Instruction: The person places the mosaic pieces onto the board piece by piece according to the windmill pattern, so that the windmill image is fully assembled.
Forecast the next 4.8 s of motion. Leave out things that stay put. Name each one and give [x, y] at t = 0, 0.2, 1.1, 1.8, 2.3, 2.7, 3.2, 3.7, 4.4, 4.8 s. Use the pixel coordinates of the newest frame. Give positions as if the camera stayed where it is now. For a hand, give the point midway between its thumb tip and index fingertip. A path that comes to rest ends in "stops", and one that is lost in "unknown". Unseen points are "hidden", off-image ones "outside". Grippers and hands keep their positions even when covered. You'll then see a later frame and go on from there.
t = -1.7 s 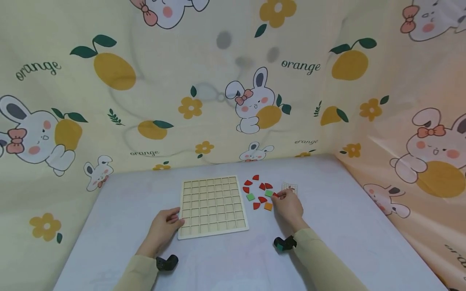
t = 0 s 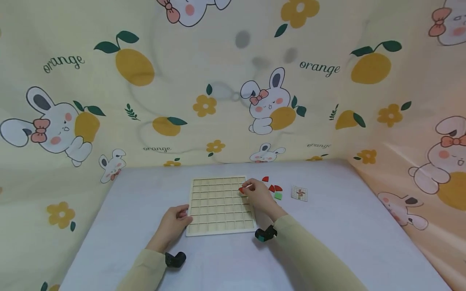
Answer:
red quarter-circle mosaic piece: [241, 189] [229, 188] [219, 188] stops
right hand: [247, 188] [234, 184] [223, 185] [226, 186] [244, 184] [260, 191] [266, 205] stops

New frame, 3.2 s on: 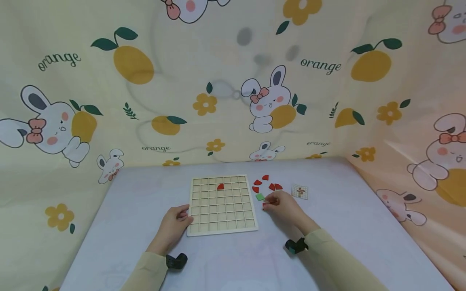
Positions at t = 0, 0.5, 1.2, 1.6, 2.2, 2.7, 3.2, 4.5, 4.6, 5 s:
red quarter-circle mosaic piece: [265, 205] [266, 206] [265, 205] [263, 205] [231, 192] [220, 191] stops
right hand: [267, 204] [269, 206] [267, 206] [267, 205] [237, 190] [225, 189] [224, 192] [252, 192] [256, 193] [268, 196]

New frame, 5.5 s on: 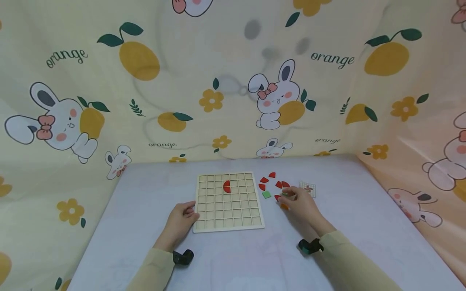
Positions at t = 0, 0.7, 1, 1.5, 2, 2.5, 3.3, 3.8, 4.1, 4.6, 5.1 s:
red quarter-circle mosaic piece: [277, 197] [278, 197] [278, 197] [278, 197] [278, 198] [276, 195] [235, 189] stops
right hand: [284, 195] [282, 198] [282, 199] [281, 199] [281, 199] [279, 196] [239, 187] [239, 188] [238, 188] [239, 188] [253, 182]

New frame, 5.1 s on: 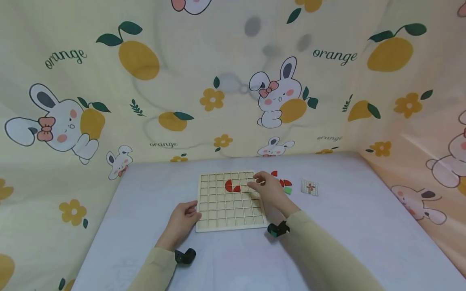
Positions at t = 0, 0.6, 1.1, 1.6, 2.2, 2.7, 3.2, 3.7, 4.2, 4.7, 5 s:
red quarter-circle mosaic piece: [288, 183] hidden hidden [288, 181] [287, 181] [285, 181] [259, 185] [245, 187] stops
right hand: [255, 181] [270, 184] [291, 180] [290, 182] [291, 183] [289, 183] [263, 185] [250, 187] stops

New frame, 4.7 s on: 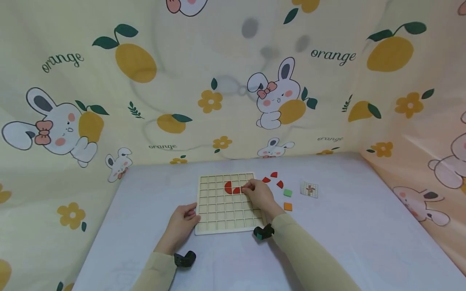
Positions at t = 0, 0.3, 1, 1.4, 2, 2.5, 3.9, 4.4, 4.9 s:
red quarter-circle mosaic piece: [264, 186] [264, 186] [264, 186] [264, 186] [264, 186] [264, 186] [264, 185] [237, 191] [222, 197]
right hand: [248, 190] [248, 189] [248, 190] [249, 191] [273, 182] [269, 186] [269, 186] [244, 191] [227, 196]

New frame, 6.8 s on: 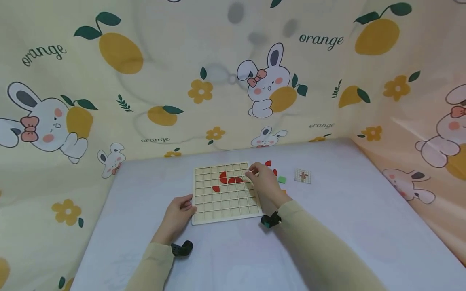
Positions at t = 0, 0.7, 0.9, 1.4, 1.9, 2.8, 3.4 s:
red quarter-circle mosaic piece: [260, 169] [260, 169] [259, 169] [258, 169] [257, 170] [257, 173] [230, 185]
right hand: [251, 172] [267, 166] [265, 166] [261, 168] [261, 169] [261, 174] [235, 183]

